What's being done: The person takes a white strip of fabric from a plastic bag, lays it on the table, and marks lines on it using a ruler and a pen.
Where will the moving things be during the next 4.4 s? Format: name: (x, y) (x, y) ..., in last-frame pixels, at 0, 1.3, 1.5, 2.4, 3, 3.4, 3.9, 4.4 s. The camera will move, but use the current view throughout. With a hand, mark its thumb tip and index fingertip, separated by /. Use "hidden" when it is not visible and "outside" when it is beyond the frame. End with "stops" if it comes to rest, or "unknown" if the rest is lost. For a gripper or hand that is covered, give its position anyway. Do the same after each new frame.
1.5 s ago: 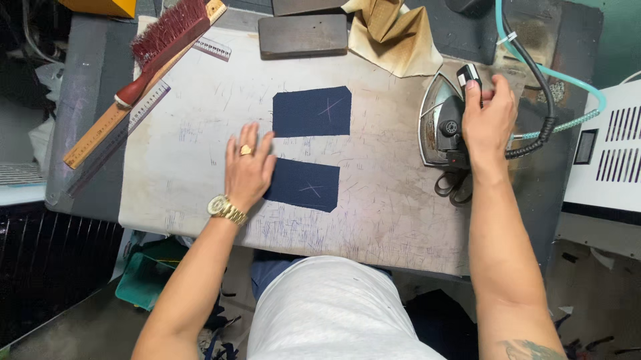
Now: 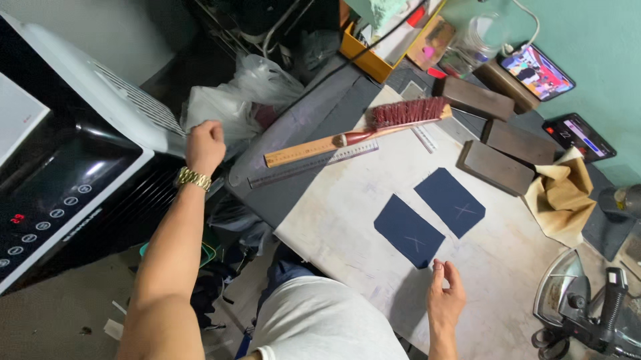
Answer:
clear plastic bag of white fabric: (228, 112) (206, 77) (262, 117) (345, 144) (347, 152) (344, 139) (322, 153) (322, 153)
small white fabric piece: hidden hidden hidden hidden hidden hidden (397, 153) (399, 168)
left hand: (218, 128)/(223, 125) (138, 58)/(149, 57) (182, 28)/(185, 6) (302, 176)/(306, 171) (342, 219)/(367, 206) (387, 170)/(380, 168) (421, 105)/(398, 132) (386, 146)/(379, 158)
right hand: (439, 265)/(442, 263) (419, 235)/(421, 229) (373, 229)/(392, 203) (373, 210)/(384, 186) (362, 236)/(350, 221) (411, 225)/(413, 200) (397, 193)/(394, 185) (423, 201)/(418, 193)

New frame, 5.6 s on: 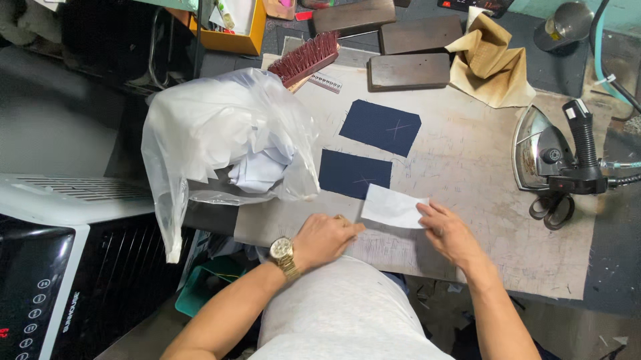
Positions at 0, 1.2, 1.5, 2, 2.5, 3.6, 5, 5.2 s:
clear plastic bag of white fabric: (228, 140) (225, 138) (231, 138) (237, 140) (244, 139) (229, 136) (242, 135) (242, 135)
small white fabric piece: (395, 207) (363, 220) stops
left hand: (355, 237)/(363, 228) (218, 203)/(225, 203) (222, 201)/(232, 192) (271, 206)/(267, 209) (251, 163)/(252, 145) (188, 136)/(185, 95) (212, 143)/(217, 138) (186, 131)/(196, 116)
right hand: (426, 232)/(420, 227) (274, 163)/(271, 138) (267, 181)/(261, 158) (283, 153)/(284, 133) (306, 156)/(302, 139) (249, 163)/(230, 150) (254, 128)/(257, 125) (250, 119)/(252, 107)

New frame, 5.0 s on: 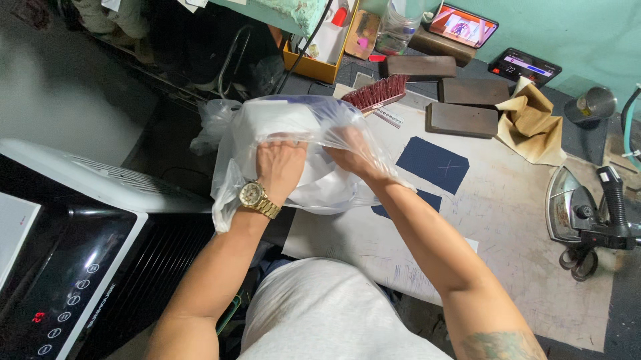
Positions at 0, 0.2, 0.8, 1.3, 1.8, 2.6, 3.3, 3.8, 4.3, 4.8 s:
small white fabric piece: (471, 245) (471, 245) (471, 245) (471, 245) (449, 245) (431, 246) (446, 265) (434, 262) stops
long white fabric strip: hidden (334, 146) (323, 132) (480, 167) outside (444, 250) (460, 257) (477, 255) (461, 254) (454, 250)
left hand: (298, 152)/(301, 147) (293, 136)/(301, 123) (293, 130)/(307, 117) (395, 188)/(402, 166) (487, 262)/(474, 265) (432, 237)/(422, 232) (462, 259)/(450, 254) (450, 259)/(459, 252) (444, 270)/(456, 256) (445, 271)/(454, 257)
right hand: (325, 145)/(328, 143) (346, 135)/(349, 125) (357, 96)/(371, 88) (501, 110)/(522, 82) (618, 309)/outside (467, 258)/(475, 246) (485, 267)/(479, 246) (496, 271)/(498, 269) (497, 269)/(495, 271) (490, 272)/(487, 265)

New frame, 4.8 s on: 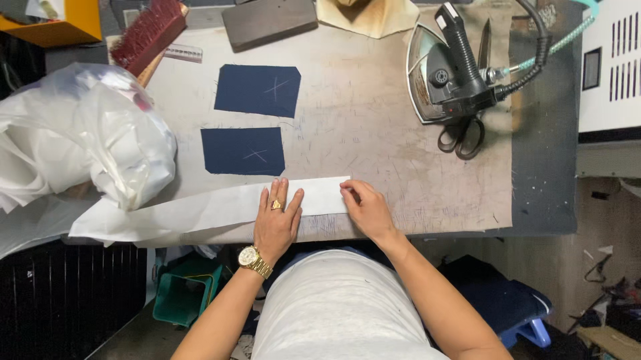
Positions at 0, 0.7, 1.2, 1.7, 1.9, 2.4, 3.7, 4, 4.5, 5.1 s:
brown rectangular weight block: (269, 22) (269, 22) (269, 22) (269, 22) (269, 22) (269, 22) (294, 28) (313, 172) (238, 194) (237, 204)
left hand: (300, 208)/(303, 190) (300, 207)/(302, 188) (270, 211)/(273, 195) (268, 209)/(271, 194) (277, 207)/(282, 197) (275, 196)/(279, 192) (294, 56)/(269, 29) (319, 197)/(288, 167) (255, 214)/(225, 192) outside
right hand: (344, 192)/(340, 186) (343, 196)/(339, 195) (342, 200)/(339, 197) (340, 199)/(339, 197) (341, 200)/(338, 197) (340, 199)/(339, 198) (339, 196)/(338, 194) (338, 194)/(338, 194) (338, 200)/(338, 201) (349, 200)/(346, 193)

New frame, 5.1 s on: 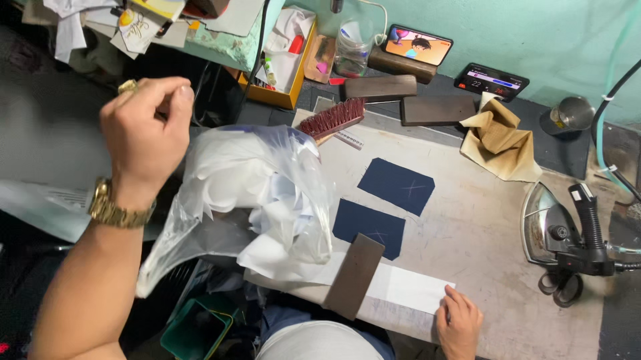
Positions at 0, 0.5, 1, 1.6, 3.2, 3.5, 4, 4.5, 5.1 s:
cream card template: hidden hidden hidden hidden (270, 109) (424, 300) (417, 274) (424, 291) (420, 278)
yellow magazine: (160, 8) (160, 8) outside outside hidden hidden hidden hidden hidden
left hand: (183, 85)/(189, 85) outside outside outside (248, 117)/(261, 123) (409, 294)/(401, 288) (397, 276)/(391, 269) (438, 323)/(437, 303) (434, 310)/(431, 290)
right hand: (443, 305)/(441, 297) (444, 309)/(440, 302) (444, 308)/(441, 303) (438, 306)/(437, 301) (458, 292)/(454, 281) (443, 321)/(438, 303) (468, 290)/(466, 282) (458, 300)/(458, 291) (460, 300)/(458, 292)

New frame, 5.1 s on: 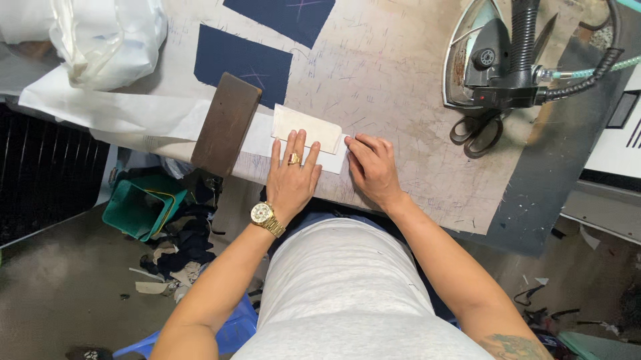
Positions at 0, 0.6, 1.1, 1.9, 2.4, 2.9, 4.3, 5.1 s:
brown rectangular weight block: (226, 124) (226, 124) (226, 124) (226, 122) (236, 129) (231, 135) (219, 134) (297, 150)
cream card template: (306, 129) (333, 101) stops
steam iron: (491, 60) (491, 60) (491, 60) (491, 60) (491, 60) (491, 60) (296, 162) (402, 178)
left hand: (320, 164)/(318, 142) (338, 167)/(346, 153) (292, 145)/(295, 141) (246, 144)/(224, 125) (251, 153)/(233, 133) (326, 92)/(333, 67) (227, 149)/(226, 131) (298, 170)/(307, 149)
right hand: (351, 153)/(347, 142) (491, 75)/(522, 60) (490, 72)/(508, 60) (269, 150)/(256, 141) (304, 147)/(296, 139) (476, 71)/(506, 59) (261, 167)/(294, 166) (400, 165)/(413, 173)

